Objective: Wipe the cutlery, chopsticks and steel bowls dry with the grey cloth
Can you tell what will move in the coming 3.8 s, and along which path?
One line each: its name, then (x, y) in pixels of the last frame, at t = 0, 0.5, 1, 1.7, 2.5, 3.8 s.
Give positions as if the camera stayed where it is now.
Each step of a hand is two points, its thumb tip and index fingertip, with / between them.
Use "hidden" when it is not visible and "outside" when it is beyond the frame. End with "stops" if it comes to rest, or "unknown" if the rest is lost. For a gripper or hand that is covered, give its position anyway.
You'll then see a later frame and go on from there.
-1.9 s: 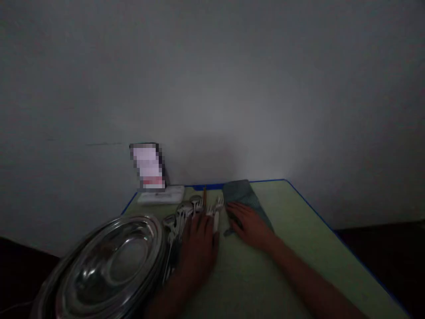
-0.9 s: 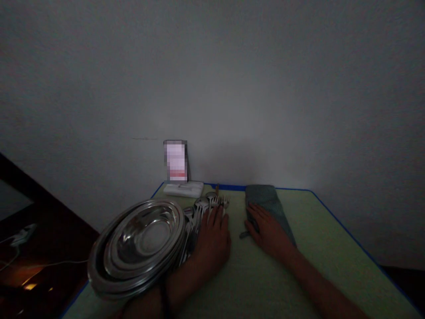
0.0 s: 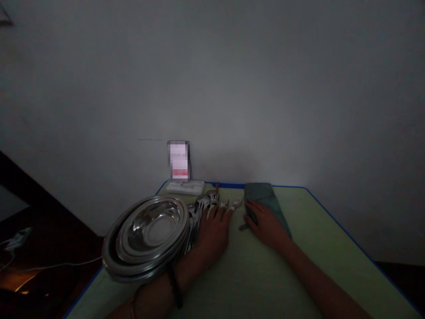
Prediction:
grey cloth: (266, 206) (266, 206) (266, 206) (266, 206) (266, 206) (275, 215)
left hand: (224, 224)/(233, 211) (229, 223)/(227, 215) (233, 225)/(227, 217) (234, 226)/(227, 217) (233, 224)/(228, 216) (235, 219)/(231, 202)
right hand: (246, 217)/(245, 204) (248, 213)/(245, 203) (248, 214)/(246, 202) (248, 214)/(246, 203) (248, 213)/(246, 203) (273, 200)/(267, 198)

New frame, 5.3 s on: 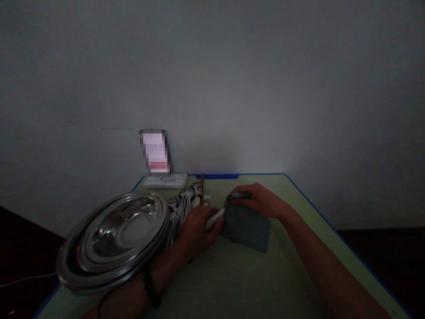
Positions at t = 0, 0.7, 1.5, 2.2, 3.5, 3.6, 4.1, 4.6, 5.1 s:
grey cloth: (246, 223) (244, 220) (245, 219) (245, 219) (246, 221) (246, 221) (247, 220) (247, 219) (238, 211)
right hand: (232, 201)/(227, 202) (238, 204)/(229, 202) (236, 204)/(229, 202) (236, 204)/(230, 202) (231, 210)/(228, 205) (232, 209)/(229, 205) (232, 208)/(229, 206) (233, 208)/(229, 205) (233, 190)/(228, 188)

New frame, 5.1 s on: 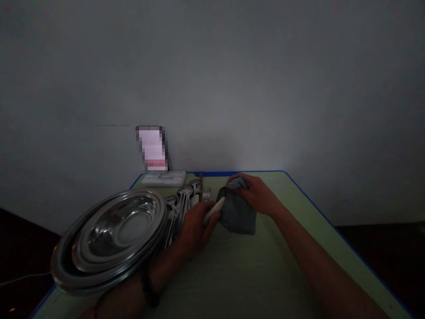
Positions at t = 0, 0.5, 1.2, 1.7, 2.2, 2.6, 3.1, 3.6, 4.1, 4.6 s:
white-handled fork: (220, 204) (223, 206) stops
grey cloth: (237, 208) (245, 210) (248, 206) (247, 206) (246, 209) (247, 209) (250, 216) (246, 216) (246, 213) (246, 210)
left hand: (217, 213)/(217, 207) (218, 216)/(217, 205) (217, 216)/(218, 205) (218, 216)/(218, 206) (219, 217)/(220, 207) (217, 215)/(217, 206) (221, 221)/(224, 213) (221, 218)/(225, 206) stops
right hand: (232, 188)/(227, 186) (244, 192)/(230, 190) (244, 190)/(233, 185) (241, 190)/(232, 187) (231, 197)/(229, 190) (242, 194)/(232, 187) (235, 199)/(230, 195) (242, 195)/(227, 193) stops

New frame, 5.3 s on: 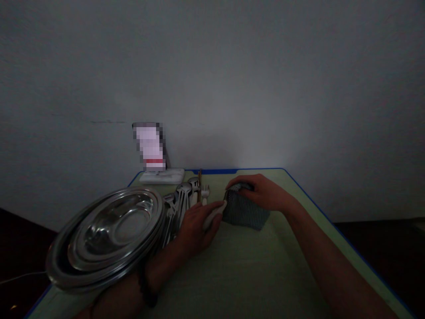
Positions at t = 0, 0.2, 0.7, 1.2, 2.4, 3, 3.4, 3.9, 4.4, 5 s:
white-handled fork: (222, 206) (222, 206) (223, 205) (221, 203) (208, 180) (207, 192) (208, 188) (208, 183) (197, 185) (203, 183)
grey cloth: (244, 208) (245, 208) (244, 206) (240, 200) (240, 194) (240, 215) (236, 213) (235, 207) (235, 206) (234, 199)
left hand: (218, 215)/(223, 203) (219, 216)/(224, 204) (218, 216)/(221, 205) (216, 215)/(219, 203) (206, 190)/(201, 197) (205, 199)/(204, 201) unknown
right hand: (240, 191)/(226, 189) (239, 191)/(226, 190) (242, 189)/(226, 188) (230, 191)/(228, 186) (230, 181)/(222, 178) (222, 193)/(215, 192) (223, 192)/(208, 189) (226, 173)/(215, 173) (228, 181)/(216, 175) (228, 173)/(220, 169)

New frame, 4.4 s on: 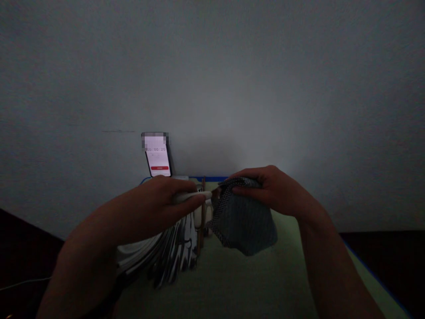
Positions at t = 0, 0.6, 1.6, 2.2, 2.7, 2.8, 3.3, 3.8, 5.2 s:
white-handled fork: (206, 195) (212, 193) (193, 183) (194, 178) (208, 196) (212, 194) (209, 176) hidden (201, 181)
grey cloth: (243, 216) (241, 209) (237, 200) (235, 196) (235, 194) (229, 188) (229, 195) (229, 219) (223, 195)
left hand: (206, 200)/(199, 204) (212, 199)/(203, 211) (202, 190)/(202, 187) (202, 183)/(199, 185) (208, 187)/(209, 185) (211, 187)/(210, 185) (212, 175)/(205, 179) (216, 189)/(203, 209) (204, 174)/(193, 195)
right hand: (235, 191)/(224, 184) (235, 184)/(228, 179) (234, 178)/(231, 174) (235, 169)/(234, 182) (235, 161)/(235, 176) (232, 160)/(228, 178) (219, 191)/(214, 184) (217, 196)/(215, 204) (223, 211)/(215, 185)

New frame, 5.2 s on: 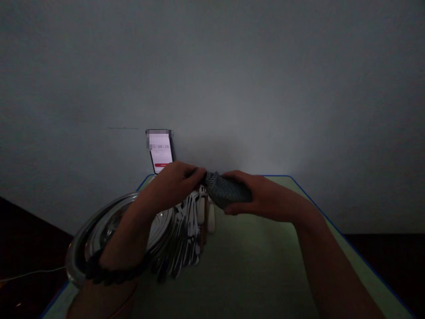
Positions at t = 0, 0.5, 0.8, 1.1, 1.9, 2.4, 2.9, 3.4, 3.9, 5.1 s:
white-handled fork: (205, 177) (203, 174) (207, 177) (209, 156) (212, 164) (199, 188) (208, 192) (202, 179) (210, 182) (216, 191)
grey cloth: (226, 191) (230, 188) (232, 202) (228, 179) (222, 165) (225, 182) (228, 193) (225, 174) (237, 175) (245, 204)
left hand: (207, 171)/(196, 191) (203, 167)/(192, 186) (204, 164)/(195, 185) (206, 155)/(205, 172) (213, 164)/(211, 181) (203, 189)/(196, 204) (213, 193)/(209, 206) (207, 184)/(199, 195) (214, 188)/(208, 199) (222, 195)/(211, 203)
right hand: (227, 207)/(219, 182) (236, 173)/(220, 185) (228, 197)/(223, 194) (229, 175)/(224, 174) (224, 166)/(216, 163) (226, 189)/(214, 184) (228, 194)/(220, 196) (229, 168)/(225, 162) (240, 167)/(234, 157) (231, 190)/(224, 191)

